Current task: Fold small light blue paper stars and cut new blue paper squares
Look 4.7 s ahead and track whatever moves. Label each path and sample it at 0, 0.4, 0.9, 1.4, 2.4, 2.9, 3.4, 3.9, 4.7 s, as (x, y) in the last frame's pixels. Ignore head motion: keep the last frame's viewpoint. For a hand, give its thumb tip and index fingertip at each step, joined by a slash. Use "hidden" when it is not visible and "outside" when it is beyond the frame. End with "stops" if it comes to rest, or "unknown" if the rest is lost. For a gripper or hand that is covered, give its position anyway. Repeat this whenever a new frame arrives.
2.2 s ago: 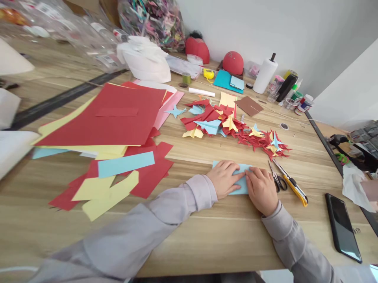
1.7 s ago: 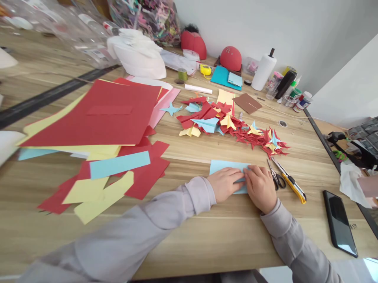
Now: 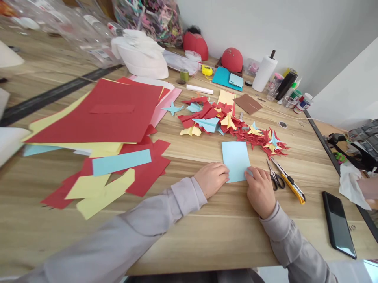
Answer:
light blue paper sheet: (237, 161) (236, 162) (230, 176) (230, 175) (235, 168) stops
left hand: (229, 179)/(228, 178) (229, 177)/(230, 171) (236, 196)/(234, 193) (237, 207)/(240, 187) (230, 179)/(228, 168) (230, 179)/(225, 163) (230, 178)/(225, 163) (230, 178)/(224, 167) unknown
right hand: (252, 180)/(244, 174) (251, 180)/(243, 174) (250, 179)/(243, 176) (242, 182)/(242, 174) (239, 182)/(242, 176) (239, 183)/(241, 175) (240, 183)/(242, 175) (240, 182)/(242, 175) (239, 179)/(241, 169)

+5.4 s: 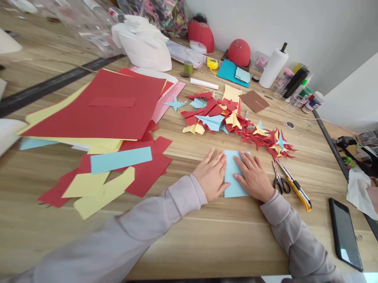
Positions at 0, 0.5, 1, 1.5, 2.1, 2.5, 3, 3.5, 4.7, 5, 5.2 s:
light blue paper sheet: (237, 173) (238, 172) (238, 172) (238, 169) (238, 171) (238, 172) (239, 172) (239, 170) (237, 160) stops
left hand: (231, 183)/(228, 162) (236, 205)/(230, 193) (241, 217)/(235, 208) (241, 213)/(236, 207) (241, 214)/(232, 213) (239, 209)/(231, 213) (221, 159)/(229, 149) (222, 156)/(228, 148) (225, 166)/(227, 162) (226, 166)/(227, 163) (228, 164)/(228, 161)
right hand: (234, 176)/(234, 158) (235, 174)/(235, 158) (236, 172)/(235, 157) (225, 181)/(224, 170) (224, 163)/(224, 155) (226, 156)/(225, 150) (227, 163)/(224, 157) (226, 180)/(224, 179) (227, 183)/(223, 175) (233, 165)/(229, 157) (232, 158)/(226, 150)

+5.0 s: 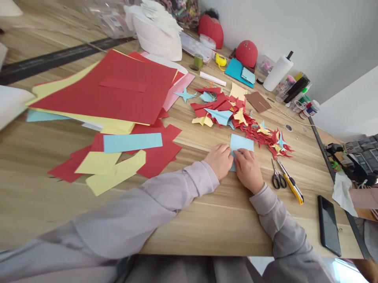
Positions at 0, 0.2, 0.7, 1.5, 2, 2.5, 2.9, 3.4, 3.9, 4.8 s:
light blue paper sheet: (242, 153) (241, 153) (241, 154) (240, 153) (239, 155) (239, 148) (239, 157) (229, 160) stops
left hand: (231, 159)/(231, 157) (232, 157)/(232, 155) (235, 168)/(231, 172) (228, 156)/(226, 160) (224, 151)/(231, 146) (225, 144)/(229, 129) (231, 152)/(237, 141) (232, 164)/(231, 153) (233, 185)/(236, 157) (227, 174)/(230, 152)
right hand: (237, 159)/(233, 152) (236, 153)/(231, 144) (237, 152)/(231, 143) (237, 146)/(234, 137) (230, 172)/(229, 161) (254, 161)/(249, 162) (257, 157)/(251, 162) (260, 162)/(259, 162) (289, 178)/(294, 173) (282, 180)/(285, 178)

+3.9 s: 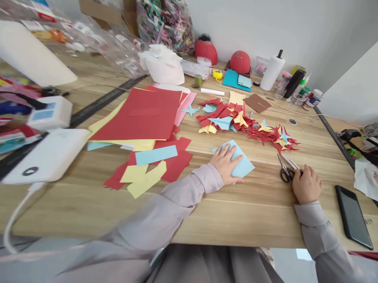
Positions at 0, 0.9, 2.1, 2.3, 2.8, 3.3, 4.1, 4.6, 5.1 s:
light blue paper sheet: (234, 161) (234, 159) (234, 159) (235, 159) (237, 159) (231, 168) (233, 168) (228, 189) (230, 193)
yellow utility knife: (297, 168) (294, 171) (275, 167) stops
left hand: (242, 182)/(242, 156) (235, 173)/(236, 152) (226, 153)/(228, 147) (228, 155)/(228, 148) (230, 158)/(230, 147) (231, 156)/(227, 139) (229, 160)/(228, 154) (240, 171)/(237, 172) (241, 170)/(238, 174)
right hand: (299, 170)/(304, 164) (290, 172)/(293, 169) (245, 165)/(240, 156) (247, 164)/(245, 156) (247, 166)/(254, 164) (248, 164)/(251, 160) (252, 158)/(254, 164) (241, 170)/(244, 171) (240, 169)/(244, 172)

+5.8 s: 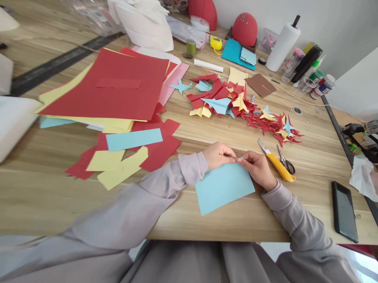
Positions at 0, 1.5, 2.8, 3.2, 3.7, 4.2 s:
light blue paper sheet: (224, 186) (224, 186) (228, 182) (230, 178) (223, 188) (218, 187)
left hand: (238, 162)/(237, 164) (239, 161)/(235, 164) (233, 160)/(236, 161) (235, 159)/(236, 161) (233, 168)/(234, 170) (231, 169)/(231, 171)
right hand: (236, 161)/(243, 165) (238, 158)/(241, 162) (244, 155)/(246, 159) (247, 152)/(249, 157) (239, 167)/(239, 169) (246, 167)/(249, 170)

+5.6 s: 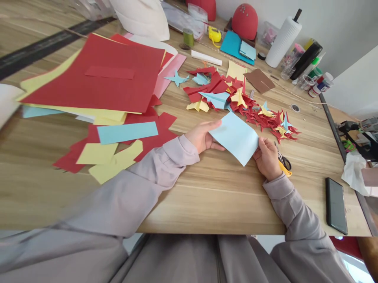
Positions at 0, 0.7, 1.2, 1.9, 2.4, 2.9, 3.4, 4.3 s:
light blue paper sheet: (236, 138) (235, 134) (239, 129) (241, 131) (246, 145) (244, 148) (233, 136) (222, 136)
yellow utility knife: (282, 166) (282, 166) (282, 166) (282, 166) (282, 166) (282, 166) (282, 166) (267, 152)
left hand: (225, 124)/(229, 127) (227, 130)/(222, 122) (235, 141)/(234, 131) (233, 144)/(230, 134) (238, 154)/(235, 149) (236, 146)/(230, 150) (225, 134)/(220, 136) (214, 137)/(212, 126)
right hand: (260, 137)/(258, 142) (251, 143)/(253, 143) (253, 142)/(255, 141) (252, 143)/(255, 141) (251, 144)/(250, 138) (251, 145)/(249, 139) (249, 146)/(249, 142) (265, 152)/(267, 149)

